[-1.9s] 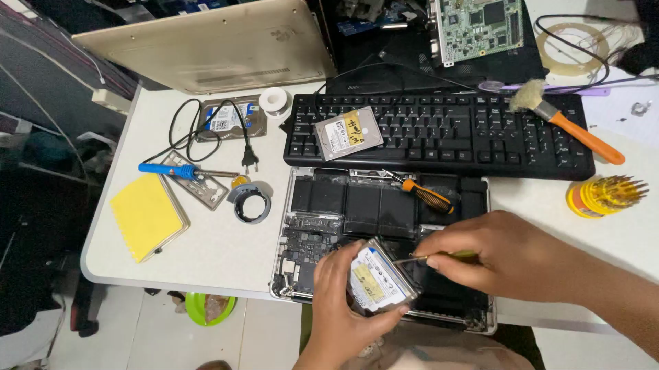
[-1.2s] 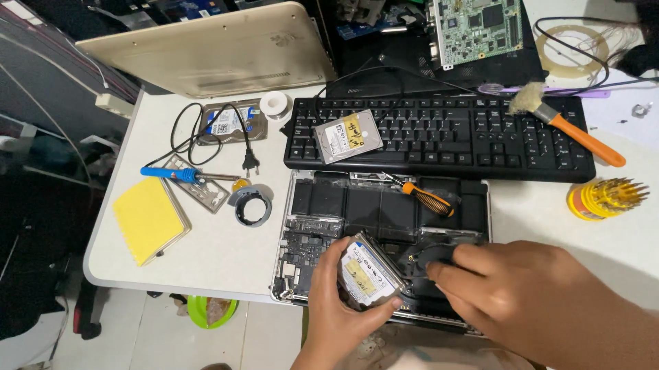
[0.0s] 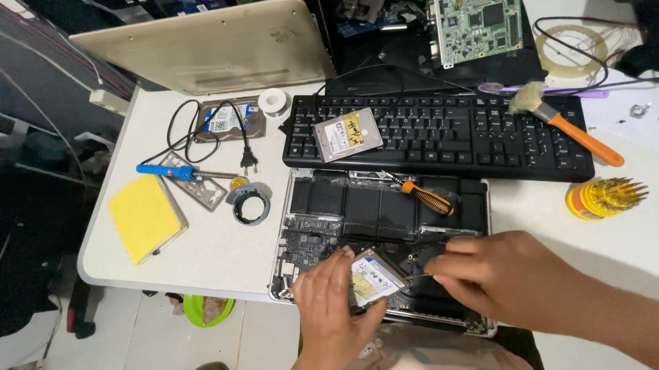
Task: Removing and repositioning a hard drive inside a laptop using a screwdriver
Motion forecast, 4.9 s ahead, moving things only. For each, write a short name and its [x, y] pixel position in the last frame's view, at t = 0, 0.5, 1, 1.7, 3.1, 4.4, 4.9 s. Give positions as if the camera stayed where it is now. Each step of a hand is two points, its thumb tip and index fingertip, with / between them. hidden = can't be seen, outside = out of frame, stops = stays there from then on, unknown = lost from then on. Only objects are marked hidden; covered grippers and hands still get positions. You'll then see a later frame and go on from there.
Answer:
hard drive with blue and white WD label: [375, 276] [377, 276] [378, 269] [390, 258] [401, 251] [386, 261] [385, 261]
small yellow-handled screwdriver: [426, 274] [441, 279] [438, 265] [441, 244] [464, 234] hidden hidden
left hand: [381, 293]/[348, 256] [390, 296]/[352, 247] [402, 300]/[363, 237] [407, 285]/[373, 229] [389, 295]/[337, 239] [383, 299]/[330, 229] [399, 303]/[337, 231]
right hand: [440, 276]/[436, 278] [437, 279]/[421, 281] [433, 268]/[421, 270] [428, 274]/[413, 241] [453, 246]/[437, 241] [428, 256]/[423, 284] [419, 248]/[431, 273]

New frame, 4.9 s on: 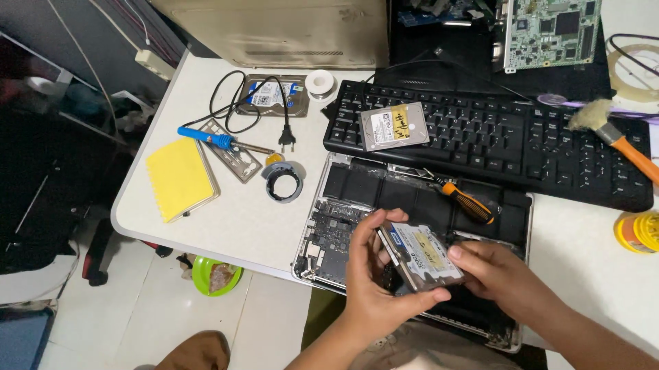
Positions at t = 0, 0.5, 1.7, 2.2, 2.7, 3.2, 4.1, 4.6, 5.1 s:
hard drive with blue and white WD label: [420, 256] [414, 258] [404, 260] [404, 259] [400, 255] [404, 253] [404, 245] [398, 255] [401, 267]
left hand: [442, 297]/[384, 215] [433, 309]/[374, 223] [426, 298]/[382, 253] [423, 288]/[379, 256] [418, 282]/[377, 254] [421, 277]/[379, 252] [416, 261]/[381, 242] [415, 273]/[389, 242] [421, 287]/[392, 253]
right hand: [451, 250]/[460, 276] [490, 286]/[470, 268] [473, 325]/[444, 285] [457, 302]/[432, 271] [440, 302]/[423, 266] [439, 291]/[419, 256] [436, 276]/[414, 246] [441, 285]/[417, 259] [446, 305]/[420, 273]

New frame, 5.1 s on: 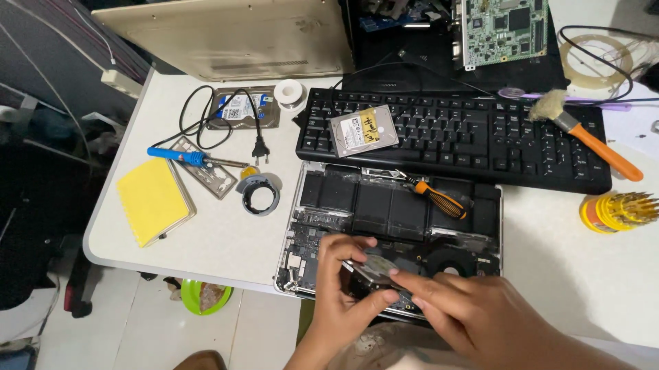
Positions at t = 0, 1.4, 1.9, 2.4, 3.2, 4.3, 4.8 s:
hard drive with blue and white WD label: [374, 272] [380, 295] [365, 270] [345, 243] [362, 268] [357, 274] [344, 276]
small yellow-handled screwdriver: hidden [442, 267] [413, 257] [421, 263] hidden hidden hidden
left hand: [394, 292]/[365, 259] [355, 302]/[363, 254] [328, 248]/[357, 214] [308, 271]/[338, 209] [304, 270]/[374, 228] [340, 319]/[339, 215] [363, 336]/[314, 223]
right hand: [424, 304]/[396, 275] [424, 281]/[409, 248] [395, 270]/[391, 239] [416, 242]/[390, 247] [429, 295]/[401, 268] [430, 325]/[394, 299] [443, 333]/[400, 293]

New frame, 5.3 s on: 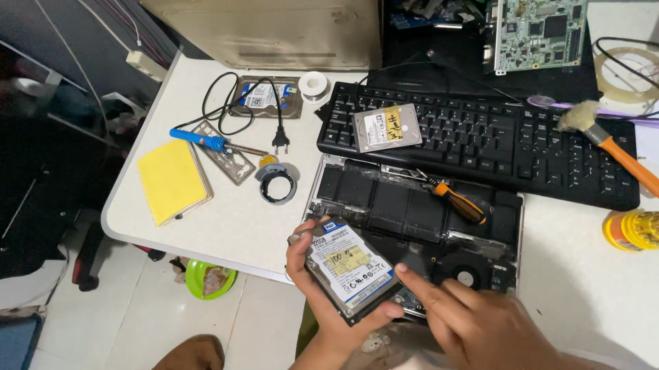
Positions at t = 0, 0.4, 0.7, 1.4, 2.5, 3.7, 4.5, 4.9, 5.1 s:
hard drive with blue and white WD label: [349, 267] [363, 267] [363, 264] [363, 269] [371, 261] [366, 247] [375, 269] [362, 261] [361, 258]
small yellow-handled screwdriver: hidden hidden [464, 317] hidden hidden [480, 273] hidden hidden hidden
left hand: [391, 312]/[306, 236] [385, 316]/[328, 231] [372, 301]/[336, 217] [395, 318]/[328, 224] [398, 309]/[337, 218] [368, 288]/[344, 204] [406, 331]/[346, 220] [403, 301]/[319, 228] [402, 290]/[315, 228]
right hand: [434, 308]/[403, 268] [431, 281]/[404, 252] [440, 318]/[408, 275] [443, 322]/[407, 283] [447, 313]/[412, 281] [452, 270]/[426, 240] [452, 325]/[418, 284] [445, 303]/[416, 263] [440, 296]/[413, 256]

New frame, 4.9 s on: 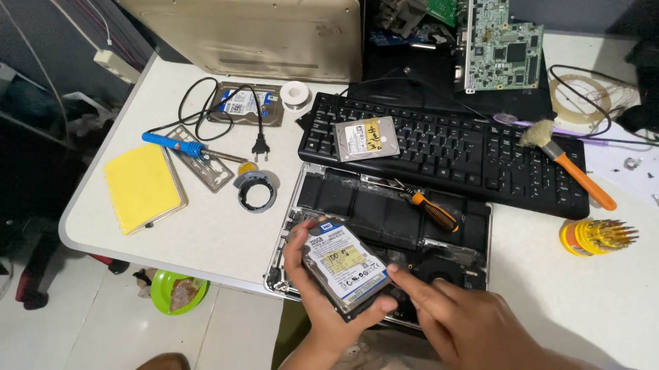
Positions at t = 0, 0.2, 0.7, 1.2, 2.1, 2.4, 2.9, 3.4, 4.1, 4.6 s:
hard drive with blue and white WD label: [345, 265] [343, 262] [347, 257] [346, 232] [359, 238] [363, 242] [367, 246] [364, 247] [360, 247] [360, 241]
left hand: [384, 303]/[302, 233] [383, 293]/[297, 233] [381, 277]/[311, 220] [376, 247]/[315, 202] [368, 267]/[343, 192] [364, 266]/[349, 197] [364, 261]/[360, 210] [365, 255]/[364, 215] [362, 255]/[356, 215] [360, 254]/[351, 209]
right hand: [422, 307]/[395, 267] [417, 300]/[392, 261] [415, 302]/[387, 271] [404, 260]/[384, 233] [422, 293]/[394, 265] [419, 296]/[393, 268] [422, 288]/[394, 263] [417, 289]/[387, 263] [415, 284]/[387, 257] [409, 277]/[389, 249]

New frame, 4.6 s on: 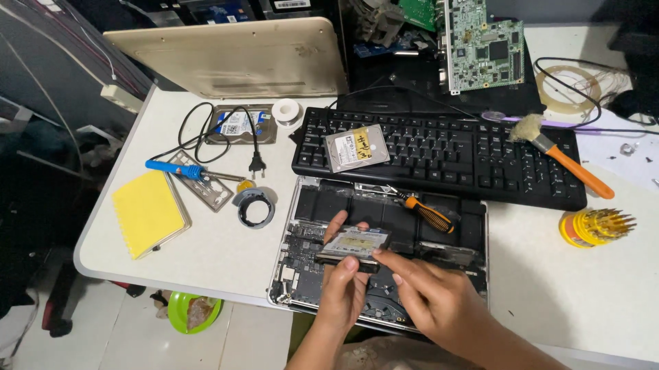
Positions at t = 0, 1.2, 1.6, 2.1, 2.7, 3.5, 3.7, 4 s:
hard drive with blue and white WD label: [353, 248] [354, 255] [295, 253] [356, 273] [278, 254] [369, 232] [372, 234] [376, 235]
left hand: [352, 261]/[344, 217] [358, 273]/[339, 226] [294, 281]/[277, 222] [345, 296]/[346, 236] [275, 270]/[259, 218] [357, 221]/[353, 202] stops
right hand: [401, 280]/[379, 254] [414, 300]/[397, 268] [450, 305]/[431, 277] [382, 309]/[377, 291] [444, 200]/[427, 177] [438, 195]/[432, 186] [431, 199]/[425, 191] [431, 201]/[425, 193]

